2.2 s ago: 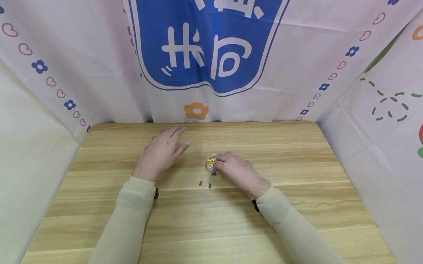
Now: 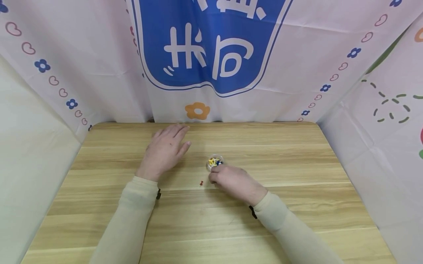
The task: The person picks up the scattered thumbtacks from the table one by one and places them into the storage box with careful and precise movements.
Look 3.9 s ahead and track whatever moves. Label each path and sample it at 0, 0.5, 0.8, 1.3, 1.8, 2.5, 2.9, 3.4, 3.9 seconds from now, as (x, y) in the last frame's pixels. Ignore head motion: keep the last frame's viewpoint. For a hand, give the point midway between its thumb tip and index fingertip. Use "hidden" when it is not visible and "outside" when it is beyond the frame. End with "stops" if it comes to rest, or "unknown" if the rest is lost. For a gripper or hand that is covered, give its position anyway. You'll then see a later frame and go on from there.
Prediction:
red thumbtack: (202, 183) (202, 183) (202, 183) (202, 183) (202, 183) (202, 183) (202, 185) (204, 185) (208, 171)
left hand: (184, 135) (187, 129) (187, 130) (191, 134) (193, 154) (197, 180) (197, 183) (199, 183) (203, 172)
right hand: (208, 183) (209, 169) (211, 163) (214, 154) (222, 146) (229, 142) unknown

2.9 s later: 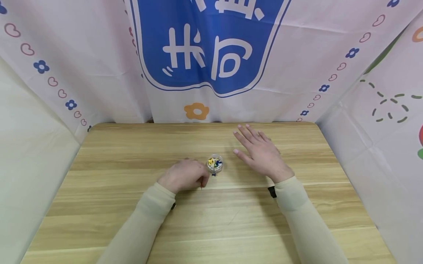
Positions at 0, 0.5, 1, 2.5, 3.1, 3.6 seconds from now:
red thumbtack: (202, 186) (203, 186) (208, 171) hidden hidden hidden
left hand: (196, 183) (198, 183) (202, 173) (206, 176) (206, 176) unknown

